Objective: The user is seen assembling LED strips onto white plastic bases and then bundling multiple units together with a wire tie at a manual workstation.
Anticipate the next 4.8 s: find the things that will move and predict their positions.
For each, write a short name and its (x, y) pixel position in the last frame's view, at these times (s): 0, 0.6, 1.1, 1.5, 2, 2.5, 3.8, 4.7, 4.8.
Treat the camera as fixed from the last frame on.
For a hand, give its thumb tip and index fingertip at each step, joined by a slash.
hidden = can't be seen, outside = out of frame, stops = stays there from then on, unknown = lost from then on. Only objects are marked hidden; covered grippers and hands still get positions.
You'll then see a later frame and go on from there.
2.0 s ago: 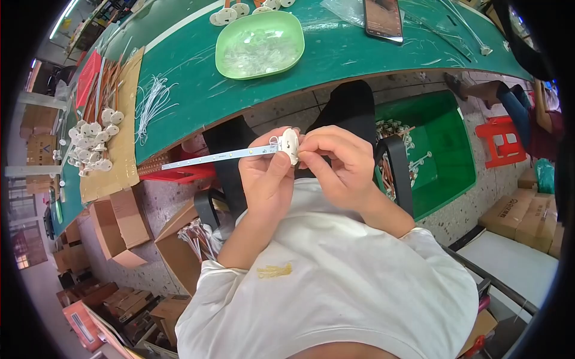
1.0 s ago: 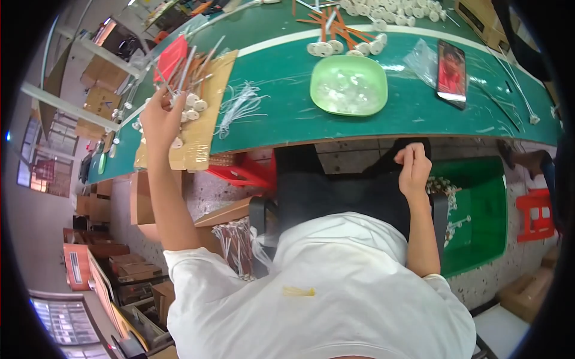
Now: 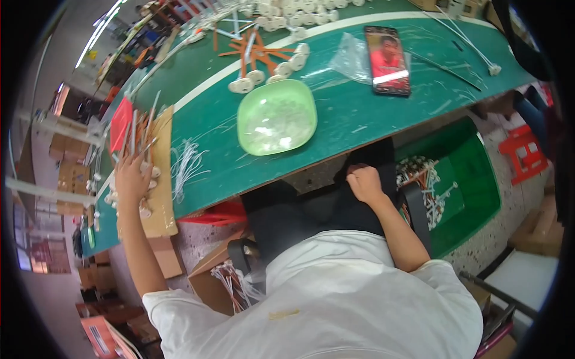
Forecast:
LED strip with round white base: hidden (248, 57) (250, 55) (237, 62) (226, 145) (264, 182) (242, 182) (248, 179) (261, 178)
left hand: (148, 165)/(140, 156) (212, 100)/(198, 103) (267, 74)/(239, 88) (249, 76)/(228, 93) (270, 215)/(270, 201) (314, 234)/(323, 203) (326, 235)/(315, 214) (329, 237)/(314, 220) (332, 236)/(318, 217)
right hand: (353, 175)/(353, 176) (350, 178)/(356, 182) (350, 177)/(353, 180) (353, 173)/(355, 174) (326, 195)/(330, 188) (323, 234)/(318, 229) (333, 233)/(325, 227) (326, 231)/(324, 227) (330, 228)/(329, 226)

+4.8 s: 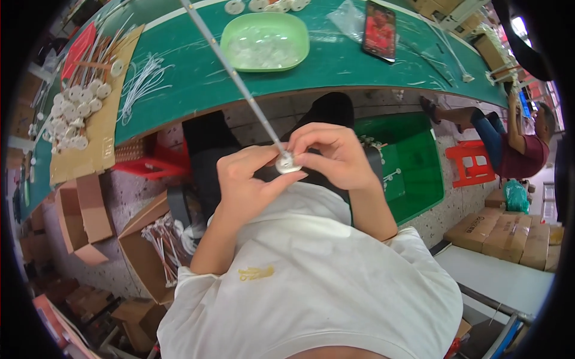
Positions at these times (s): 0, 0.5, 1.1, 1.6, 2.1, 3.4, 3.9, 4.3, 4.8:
LED strip with round white base: (241, 86) (248, 94) (260, 89) (219, 81) (182, 84) (237, 92) (256, 93) (299, 95) (274, 100)
left hand: (300, 174)/(288, 149) (299, 177)/(289, 148) (302, 177)/(291, 153) (274, 166)/(267, 142) (271, 158)/(261, 126) (284, 175)/(285, 145) (279, 172)/(277, 142) (281, 175)/(280, 148) (280, 176)/(280, 143)
right hand: (301, 162)/(301, 159) (309, 149)/(307, 144) (301, 161)/(300, 150) (344, 120)/(345, 116) (371, 103)/(367, 105) (329, 115)/(324, 116) (293, 158)/(292, 150) (294, 161)/(295, 158) (319, 132)/(317, 126)

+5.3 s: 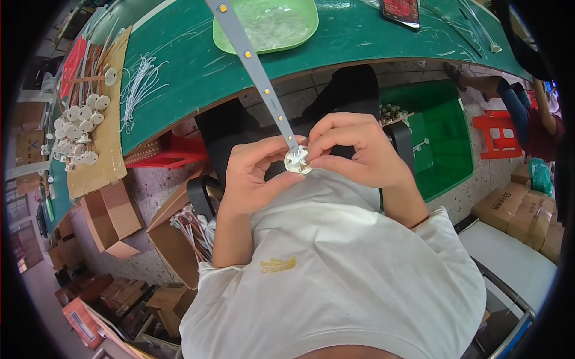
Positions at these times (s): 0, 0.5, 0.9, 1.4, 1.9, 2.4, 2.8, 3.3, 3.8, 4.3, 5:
LED strip with round white base: (262, 83) (272, 84) (264, 78) (276, 52) (135, 17) (143, 7) (135, 10) outside outside outside outside
left hand: (303, 176)/(301, 135) (307, 171)/(299, 129) (308, 174)/(298, 124) (298, 171)/(290, 126) (183, 66)/(164, 47) (203, 65)/(179, 42) (203, 72)/(183, 48) (190, 22)/(181, 1) outside outside outside
right hand: (321, 165)/(315, 154) (321, 152)/(322, 145) (331, 135)/(333, 136) (325, 120)/(326, 119) (291, 78)/(293, 63) (282, 123)/(290, 123) (274, 71)/(273, 62) (266, 28)/(256, 27) (263, 16)/(260, 15) outside outside

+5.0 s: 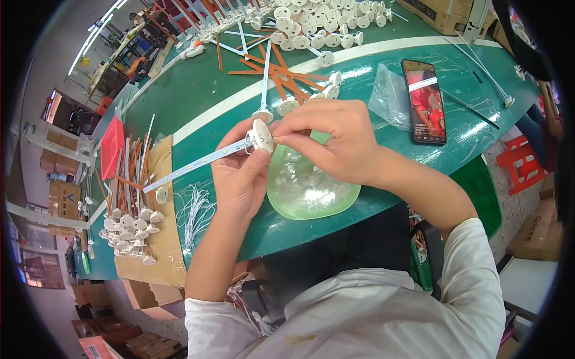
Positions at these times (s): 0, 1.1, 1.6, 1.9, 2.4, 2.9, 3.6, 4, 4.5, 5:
LED strip with round white base: (207, 160) (200, 156) (203, 151) (211, 149) (206, 150) (214, 147) (207, 146) (209, 142) (212, 112) (214, 106)
left hand: (267, 152)/(256, 117) (268, 149)/(255, 117) (257, 147)/(249, 116) (249, 145)/(251, 115) (256, 143)/(248, 114) (250, 141)/(253, 111) (248, 139)/(248, 118) (249, 141)/(248, 114) (257, 153)/(244, 103) (261, 147)/(253, 109)
right hand: (289, 135)/(285, 132) (286, 143)/(284, 136) (277, 141)/(278, 134) (280, 137)/(283, 132) (280, 140)/(282, 137) (288, 132)/(286, 126) (276, 136)/(277, 132) (277, 139)/(279, 132) (286, 133)/(278, 125) (289, 124)/(287, 118)

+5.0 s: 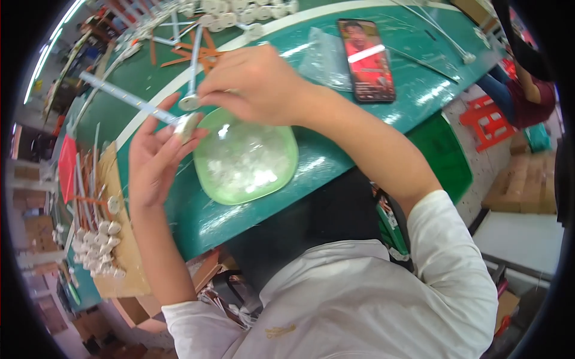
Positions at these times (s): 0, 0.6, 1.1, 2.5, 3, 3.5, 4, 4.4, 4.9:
LED strip with round white base: (137, 102) (141, 93) (129, 99) (119, 86) (128, 83) (81, 113) (77, 206) hidden hidden
left hand: (186, 135)/(180, 97) (188, 132)/(179, 87) (198, 140)/(184, 90) (196, 134)/(184, 94) (199, 133)/(188, 91) (113, 136)/(102, 123) (87, 225)/(81, 223) (107, 166)/(101, 156) (173, 114)/(174, 103)
right hand: (211, 105)/(208, 98) (216, 120)/(203, 101) (217, 119)/(204, 113) (223, 61)/(224, 57) (247, 49)/(243, 38) (249, 51)/(245, 44) (234, 68)/(232, 64) (238, 74)/(237, 69) (224, 69)/(224, 61)

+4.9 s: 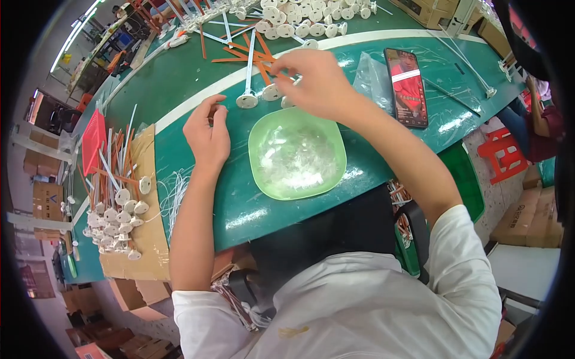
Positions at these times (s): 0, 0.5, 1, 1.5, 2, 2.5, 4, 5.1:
LED strip with round white base: (251, 65) (203, 81) (185, 93) (198, 98) (191, 96) (168, 91) (150, 104) (172, 110)
small clear plastic piece: hidden hidden hidden hidden hidden hidden (279, 137) (251, 109)
left hand: (223, 108)/(225, 98) (218, 107)/(221, 100) (230, 139)/(242, 112) (240, 133)/(248, 106) (248, 137)/(252, 104) (263, 131)/(255, 102) (239, 114)/(228, 97) (237, 114)/(232, 92)
right hand: (284, 76)/(284, 68) (249, 110)/(236, 99) (257, 135)/(246, 125) (266, 131)/(251, 129) (268, 124)/(260, 115) (275, 113)/(266, 104) (271, 120)/(270, 113) (264, 107)/(265, 103)

